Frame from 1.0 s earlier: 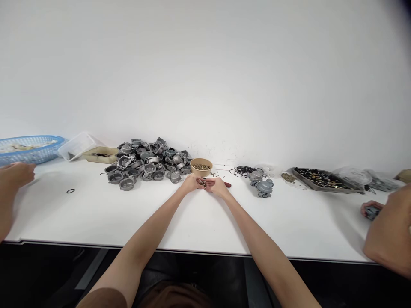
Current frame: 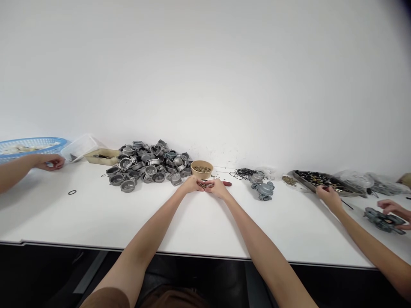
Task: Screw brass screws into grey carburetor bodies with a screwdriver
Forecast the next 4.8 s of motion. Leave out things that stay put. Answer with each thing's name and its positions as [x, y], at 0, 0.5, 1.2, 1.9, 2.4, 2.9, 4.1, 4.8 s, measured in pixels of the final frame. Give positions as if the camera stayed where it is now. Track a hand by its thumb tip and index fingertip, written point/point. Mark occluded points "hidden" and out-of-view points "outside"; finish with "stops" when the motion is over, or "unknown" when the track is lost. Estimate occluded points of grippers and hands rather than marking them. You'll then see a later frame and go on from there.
right hand: [205, 191]/[202, 184] [206, 191]/[204, 180] [207, 191]/[202, 180] [206, 190]/[202, 183] [266, 193]/[258, 184] [203, 189]/[201, 184] [205, 186]/[205, 184] [208, 182]/[206, 182]

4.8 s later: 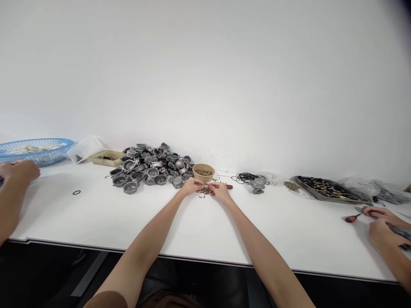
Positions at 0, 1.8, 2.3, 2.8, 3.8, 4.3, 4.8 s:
right hand: [209, 186]/[207, 185] [206, 201]/[211, 199] [207, 196]/[212, 195] [201, 193]/[199, 190] [206, 188]/[205, 191] [214, 181]/[212, 184] [210, 185]/[210, 185]

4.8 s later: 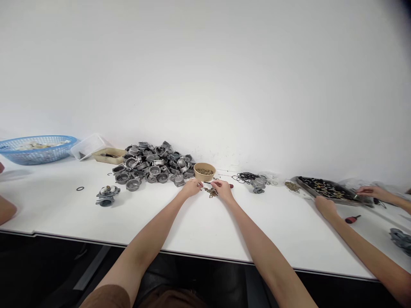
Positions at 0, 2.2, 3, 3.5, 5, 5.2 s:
right hand: [211, 183]/[211, 184] [214, 188]/[212, 182] [218, 189]/[217, 190] [220, 185]/[219, 183] [214, 194]/[210, 195] [215, 194]/[209, 193]

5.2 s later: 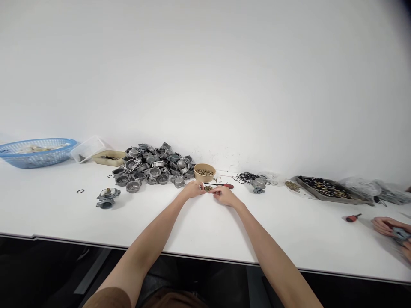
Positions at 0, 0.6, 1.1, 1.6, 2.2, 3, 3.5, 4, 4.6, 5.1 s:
grey carburetor body: [107, 198] [107, 198] [107, 198] [107, 198] [114, 195] [182, 198] [205, 193] [204, 197] stops
grey metal carburetor bowl cover: [179, 181] [179, 181] [179, 181] [179, 181] [179, 181] [179, 181] [179, 181] [181, 180] [182, 180] [204, 190]
left hand: [205, 192]/[203, 192] [205, 191]/[203, 191] [202, 180]/[202, 181] [112, 179]/[98, 176] [121, 193]/[113, 185] [182, 206]/[188, 194] [203, 199]/[208, 185] [181, 186]/[182, 177] [182, 185]/[182, 175] [206, 197]/[211, 183]

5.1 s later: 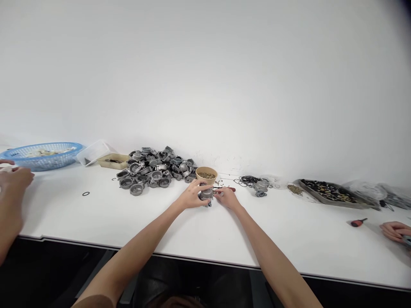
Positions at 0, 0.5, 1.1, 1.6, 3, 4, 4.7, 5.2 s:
left hand: [208, 200]/[213, 186] [209, 197]/[211, 184] [209, 198]/[211, 184] [208, 205]/[212, 189] [207, 206]/[212, 195] [208, 207]/[210, 187] [209, 207]/[210, 186] [205, 187]/[205, 182]

